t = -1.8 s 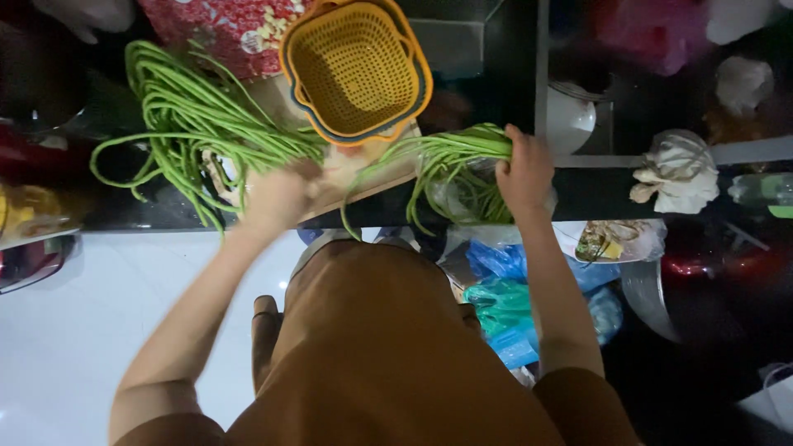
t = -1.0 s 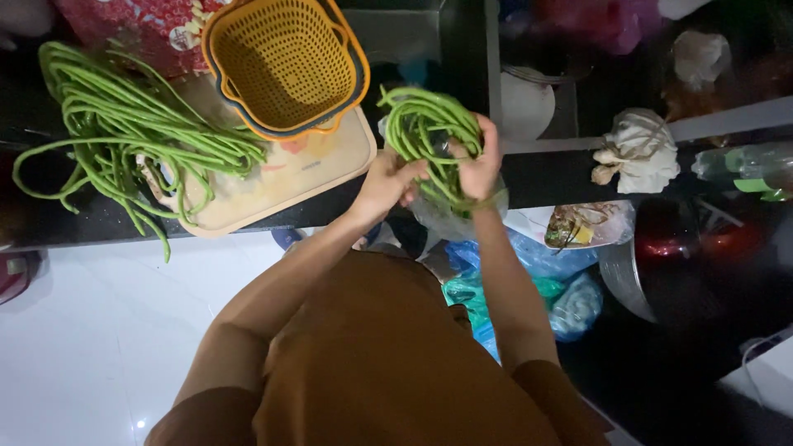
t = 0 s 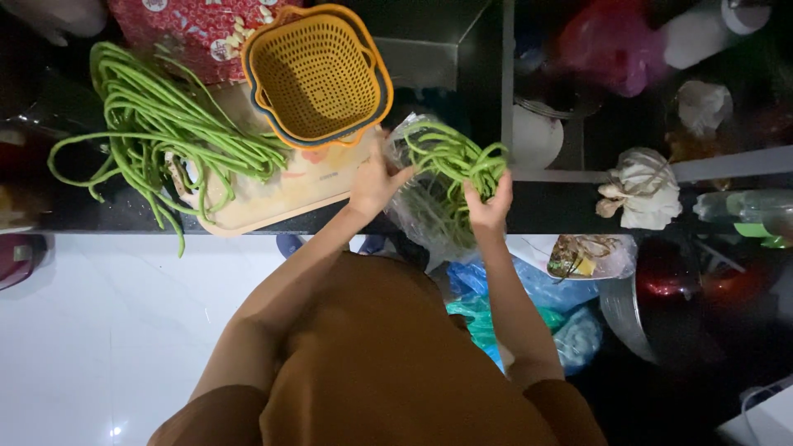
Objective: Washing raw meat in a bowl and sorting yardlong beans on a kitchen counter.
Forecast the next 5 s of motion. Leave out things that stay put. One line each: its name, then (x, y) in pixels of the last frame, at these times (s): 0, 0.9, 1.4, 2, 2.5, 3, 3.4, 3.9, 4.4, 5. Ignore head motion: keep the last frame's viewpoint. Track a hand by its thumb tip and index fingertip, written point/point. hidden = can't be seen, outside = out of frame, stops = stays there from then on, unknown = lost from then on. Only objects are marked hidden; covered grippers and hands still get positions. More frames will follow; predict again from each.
small coiled bunch of yardlong beans: (456, 164) (424, 207) (410, 190) (430, 195) (391, 161) (427, 224) (421, 227) (424, 224) (435, 211) (432, 217)
clear plastic bag: (431, 204) (411, 228) (402, 209) (437, 215) (412, 180) (427, 219) (419, 226) (424, 224) (442, 212) (440, 216)
left hand: (415, 170)/(383, 132) (440, 165)/(435, 164) (378, 140)/(365, 122) (372, 158)/(376, 129) (464, 195)/(478, 179) (441, 188)/(440, 183) (449, 161)/(462, 143) (449, 179)/(451, 173) (413, 171)/(418, 160) (443, 167)/(443, 161)
right hand: (468, 180)/(488, 160) (404, 203)/(414, 157) (462, 228)/(450, 209) (597, 231)/(588, 227) (455, 201)/(460, 167) (455, 167)/(450, 164) (449, 190)/(447, 183) (466, 175)/(478, 178) (501, 194)/(487, 201) (483, 188)/(486, 190)

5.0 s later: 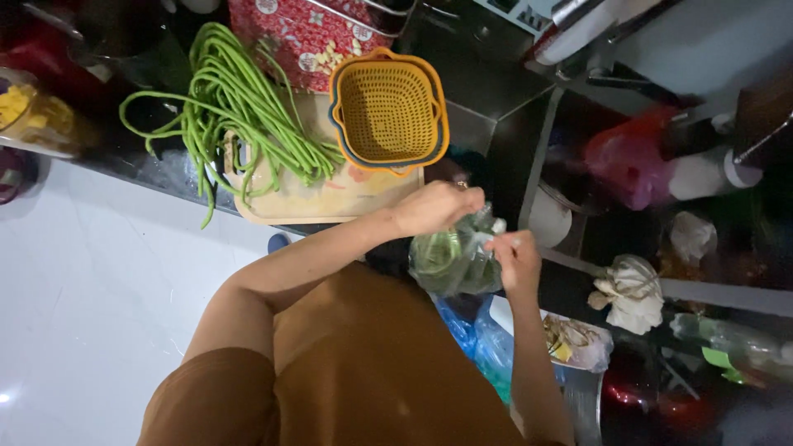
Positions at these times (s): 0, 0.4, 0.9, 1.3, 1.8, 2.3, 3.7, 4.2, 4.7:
small coiled bunch of yardlong beans: (446, 253) (447, 258) (454, 266) (452, 267) (451, 259) (445, 258) (440, 269) (446, 259) (446, 266)
left hand: (472, 211)/(474, 206) (462, 227)/(468, 218) (479, 227)/(492, 223) (476, 235)/(481, 233) (460, 229)/(460, 224) (458, 240)/(462, 232) (448, 254)/(445, 252) (440, 250)/(433, 245) (467, 258)/(479, 246)
right hand: (497, 241)/(500, 243) (490, 238)/(494, 242) (486, 237)/(493, 237) (488, 237)/(494, 243) (465, 269)/(471, 271) (459, 246)/(469, 242) (455, 261)/(462, 258) (446, 273)/(454, 274) (456, 256)/(473, 242)

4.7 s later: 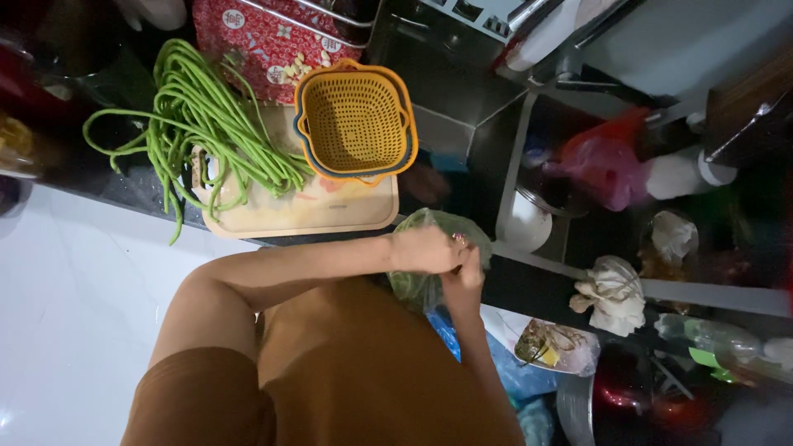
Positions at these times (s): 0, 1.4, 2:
small coiled bunch of yardlong beans: (428, 266) (579, 283) (558, 293)
clear plastic bag: (436, 260) (580, 285) (560, 294)
left hand: (451, 258)/(462, 245) (228, 133)/(242, 115) (247, 151)/(240, 146)
right hand: (440, 256)/(456, 241) (557, 283)/(564, 274) (420, 203)/(415, 188)

